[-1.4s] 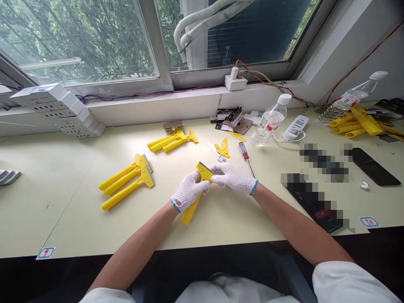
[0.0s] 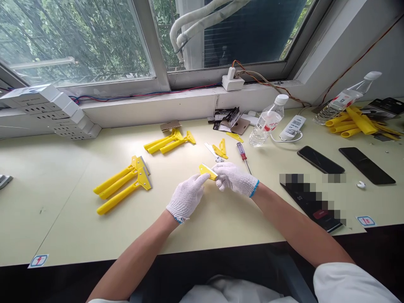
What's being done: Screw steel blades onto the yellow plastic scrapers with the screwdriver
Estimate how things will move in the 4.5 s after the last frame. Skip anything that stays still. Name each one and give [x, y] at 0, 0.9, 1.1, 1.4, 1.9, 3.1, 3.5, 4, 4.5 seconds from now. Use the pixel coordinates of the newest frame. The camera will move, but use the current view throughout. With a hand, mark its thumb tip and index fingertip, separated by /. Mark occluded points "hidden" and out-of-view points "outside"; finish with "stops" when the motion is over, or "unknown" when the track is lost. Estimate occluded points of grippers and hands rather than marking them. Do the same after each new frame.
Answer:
yellow plastic scraper: [205, 176] [194, 184] [195, 185] [196, 186] [200, 192] [200, 195] [200, 192] [199, 189] [197, 188]
screwdriver with red and clear handle: [244, 158] [244, 158] [244, 158] [244, 158] [244, 158] [244, 158] [244, 158] [246, 161] [253, 148]
left hand: [201, 187]/[211, 178] [201, 174]/[195, 163] [203, 176]/[197, 165] [205, 176]/[199, 167] [210, 182]/[204, 171] [211, 185]/[208, 172] [210, 184]/[208, 172] [206, 181]/[203, 168] [204, 178]/[200, 168]
right hand: [212, 172]/[214, 174] [222, 165]/[222, 167] [221, 165]/[222, 166] [222, 163]/[222, 164] [214, 169]/[211, 168] unknown

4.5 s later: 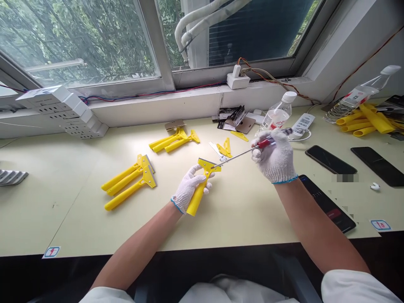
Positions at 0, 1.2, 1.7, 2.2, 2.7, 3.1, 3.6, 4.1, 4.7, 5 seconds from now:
screwdriver with red and clear handle: [259, 146] [251, 149] [252, 149] [251, 150] [250, 154] [231, 179] [217, 200] [216, 196] [236, 165] [232, 149]
right hand: [267, 132]/[261, 137] [256, 137]/[255, 145] [255, 138]/[254, 146] [255, 137]/[255, 145] [257, 144]/[253, 151] [232, 190]/[233, 191] [210, 217]/[220, 216] [214, 211]/[225, 214] [243, 162]/[241, 165] [234, 149]/[242, 132]

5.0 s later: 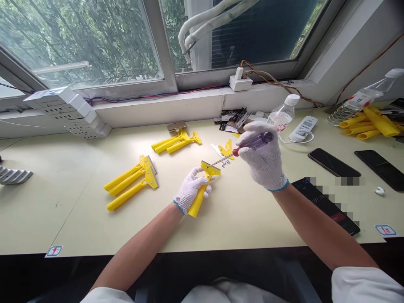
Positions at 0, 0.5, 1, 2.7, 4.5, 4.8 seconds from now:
screwdriver with red and clear handle: [237, 152] [224, 145] [231, 147] [230, 153] stops
right hand: [237, 151]/[246, 134] [231, 137]/[225, 132] [236, 144]/[235, 145] [229, 150]/[232, 148] [232, 143]/[237, 147] [236, 149]/[234, 153]

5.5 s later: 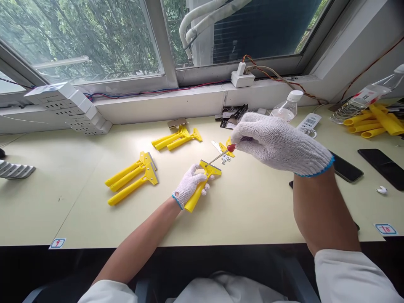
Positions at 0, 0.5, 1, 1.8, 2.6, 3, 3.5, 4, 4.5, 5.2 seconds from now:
yellow plastic scraper: [200, 186] [201, 186] [200, 169] [150, 170] [147, 182] stops
yellow plastic scraper: [185, 140] [185, 140] [185, 140] [185, 140] [185, 140] [191, 142] [198, 176] [203, 175] [204, 180] [210, 193]
screwdriver with red and clear handle: [230, 148] [232, 145] [248, 128] [250, 159] [248, 161] [246, 158] stops
steel scraper blade: hidden hidden hidden hidden hidden hidden hidden hidden [220, 153] [230, 176]
left hand: [209, 176]/[205, 168] [209, 177]/[203, 168] [203, 177]/[197, 155] [152, 175]/[156, 167] [191, 160]/[189, 147] [187, 151]/[186, 146] [198, 183]/[201, 177] [208, 177]/[206, 176] [211, 178]/[211, 178] [219, 192]/[223, 184]
right hand: [235, 142]/[235, 148] [233, 138]/[232, 133] [235, 111]/[235, 117] [243, 151]/[246, 149] [240, 153]/[246, 149] [230, 162]/[226, 161] [228, 153]/[227, 150] unknown

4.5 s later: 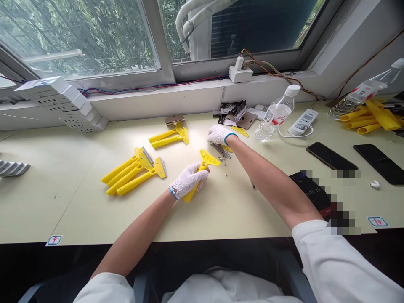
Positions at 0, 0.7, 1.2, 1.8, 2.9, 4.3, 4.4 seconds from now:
yellow plastic scraper: [199, 174] [204, 186] [198, 195] [199, 198] [197, 194] stops
steel scraper blade: [218, 149] [227, 172] [216, 180] [218, 183] [213, 174] hidden hidden
small yellow clamp plate: [224, 145] [224, 145] [224, 145] [224, 145] [223, 144] [213, 176] [213, 176]
left hand: [208, 174]/[208, 174] [215, 187]/[220, 180] [215, 188]/[214, 189] [219, 184]/[210, 195] [212, 182]/[208, 188] [217, 182]/[213, 189] [217, 183]/[212, 188]
right hand: [206, 143]/[210, 142] [221, 164]/[219, 159] [214, 173]/[211, 165] [214, 176]/[209, 170] [234, 147]/[235, 148] [209, 167]/[215, 170] [211, 165]/[215, 164]

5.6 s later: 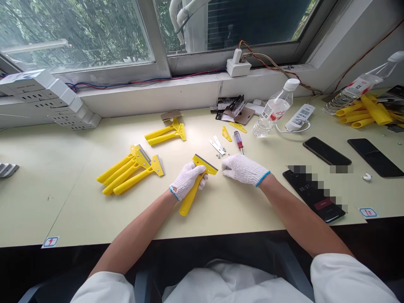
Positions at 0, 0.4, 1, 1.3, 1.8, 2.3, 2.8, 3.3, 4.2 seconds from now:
yellow plastic scraper: [196, 185] [198, 190] [197, 194] [197, 194] [210, 176] [210, 175] [209, 174] [208, 174] [198, 181]
steel scraper blade: [207, 162] [215, 172] [218, 171] [220, 171] [223, 171] [222, 170] [222, 170] [221, 169] [203, 155]
small yellow clamp plate: [205, 164] [213, 174] [215, 179] [214, 181] hidden hidden hidden hidden [203, 160]
left hand: [207, 167]/[207, 171] [212, 179]/[211, 184] [214, 185]/[213, 190] [214, 187]/[213, 191] [205, 181]/[210, 168] [206, 180]/[211, 170] [206, 180]/[209, 166] [205, 179]/[212, 164] [210, 173]/[207, 174]
right hand: [226, 172]/[226, 173] [218, 164]/[219, 167] [212, 173]/[210, 165] [211, 175]/[207, 173] [215, 166]/[214, 164] [214, 165]/[213, 163] [211, 163]/[212, 157] [213, 156]/[218, 163] [229, 151]/[226, 150]

